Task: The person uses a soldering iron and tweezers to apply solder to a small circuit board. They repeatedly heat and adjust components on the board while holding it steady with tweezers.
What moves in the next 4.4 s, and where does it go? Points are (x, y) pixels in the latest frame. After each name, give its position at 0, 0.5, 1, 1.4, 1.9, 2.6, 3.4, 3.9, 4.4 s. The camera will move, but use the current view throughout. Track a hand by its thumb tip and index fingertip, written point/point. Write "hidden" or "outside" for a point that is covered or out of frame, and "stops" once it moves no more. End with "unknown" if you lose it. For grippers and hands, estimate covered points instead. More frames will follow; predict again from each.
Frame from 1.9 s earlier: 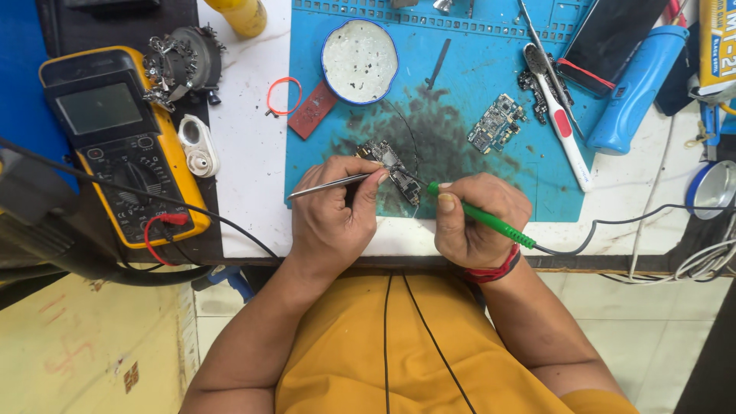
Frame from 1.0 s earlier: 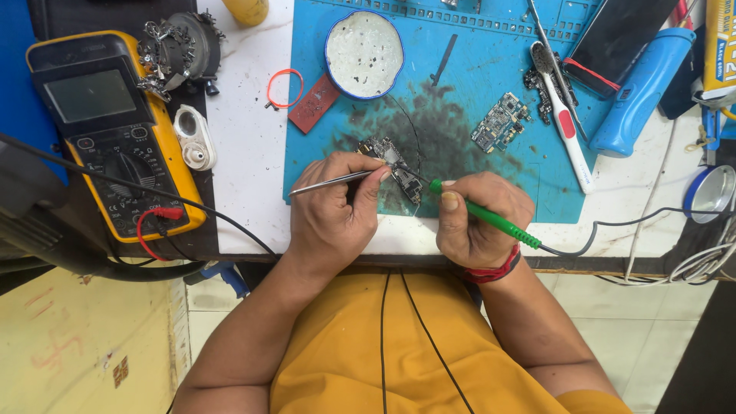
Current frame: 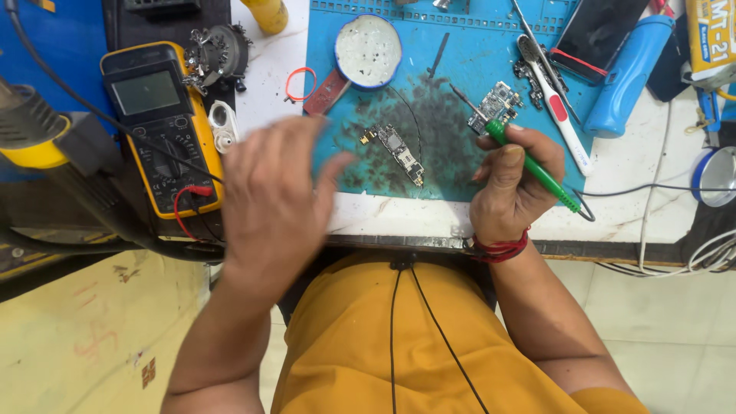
green soldering iron: (520, 155) (562, 155) (488, 170) (475, 171) (474, 175) (431, 197) (437, 171) (409, 147) (421, 153)
metal tweezers: (305, 157) (273, 166) (273, 166) (273, 166) (309, 151) (305, 154) (301, 157) (280, 161) (303, 164)
narrow circuit board: (396, 153) (396, 153) (396, 153) (396, 153) (396, 153) (396, 153) (396, 153) (383, 162) (386, 167)
left hand: (353, 169)/(333, 136) (519, 385)/(532, 343) (524, 382)/(547, 353) (358, 233)/(354, 199) (313, 159)/(304, 145) (323, 179)/(319, 160) (336, 157)/(324, 141) (314, 158)/(300, 145) (341, 164)/(326, 148)
right hand: (510, 152)/(515, 132) (545, 143)/(545, 126) (495, 158)/(492, 139) (467, 167)/(467, 148) (450, 168)/(461, 148) (401, 193)/(416, 172) (411, 185)/(415, 148) (376, 196)/(396, 125) (389, 177)/(402, 131)

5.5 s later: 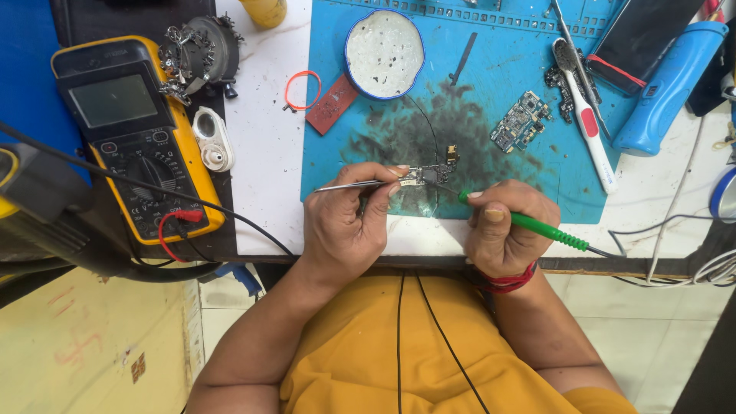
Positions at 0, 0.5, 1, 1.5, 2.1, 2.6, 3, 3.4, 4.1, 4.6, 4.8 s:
green soldering iron: (509, 216) (506, 217) (506, 220) (501, 218) (497, 220) stops
right hand: (493, 204)/(481, 198) (488, 207)/(481, 200) (485, 206)/(479, 200) (480, 205)/(475, 202) (474, 204)/(471, 200) (470, 205)/(469, 201) stops

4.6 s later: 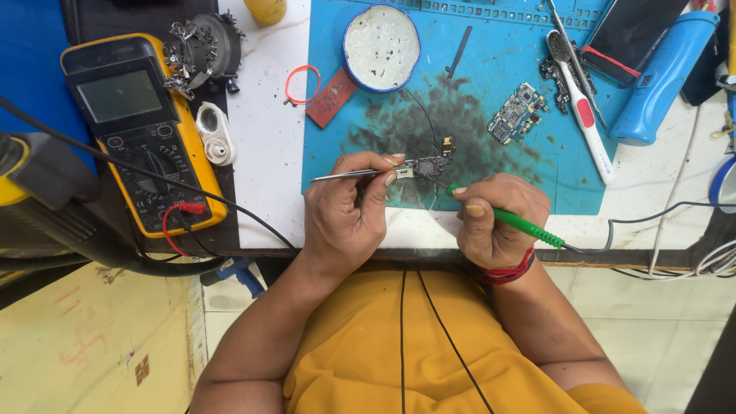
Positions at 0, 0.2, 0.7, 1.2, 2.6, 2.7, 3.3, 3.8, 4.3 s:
green soldering iron: (493, 212) (493, 212) (493, 212) (475, 171) (497, 210) stops
metal tweezers: (357, 173) (357, 173) (358, 172) (343, 168) (371, 166) stops
narrow circuit board: (416, 168) (417, 168) (417, 168) (415, 169) (426, 156) stops
left hand: (389, 171)/(387, 164) (388, 171)/(386, 163) (388, 170)/(387, 163) (380, 169)/(371, 155) (402, 165)/(398, 158) stops
right hand: (469, 196)/(468, 194) (467, 197)/(468, 194) (467, 197)/(468, 195) (456, 176)/(458, 156) (477, 192)/(486, 189) (475, 192)/(485, 190) stops

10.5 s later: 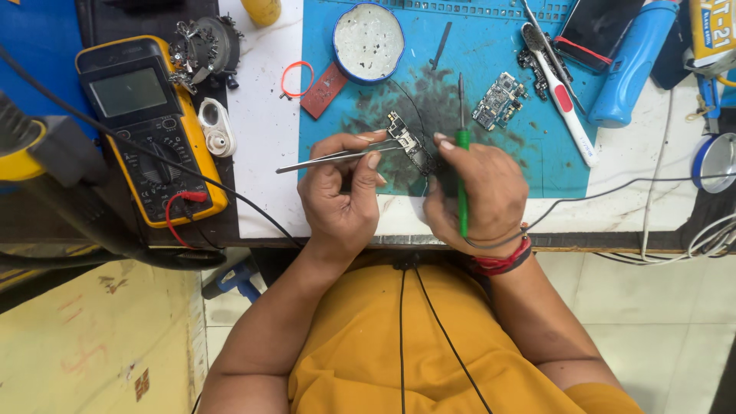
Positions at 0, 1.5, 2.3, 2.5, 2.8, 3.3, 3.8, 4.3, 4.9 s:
green soldering iron: (462, 164) (437, 158) (469, 158) (491, 144) (505, 174) (493, 181) stops
metal tweezers: (339, 158) (316, 162) (337, 163) (342, 156) (348, 158) (356, 158) stops
left hand: (375, 155)/(364, 142) (347, 161)/(329, 148) (372, 161)/(360, 148) (379, 156)/(369, 146) (385, 155)/(376, 146) (387, 156)/(382, 149) stops
right hand: (439, 179)/(444, 146) (433, 164)/(419, 139) (452, 155)/(459, 121) (484, 149)/(491, 119) (482, 156)/(489, 150) (466, 163)/(475, 166) stops

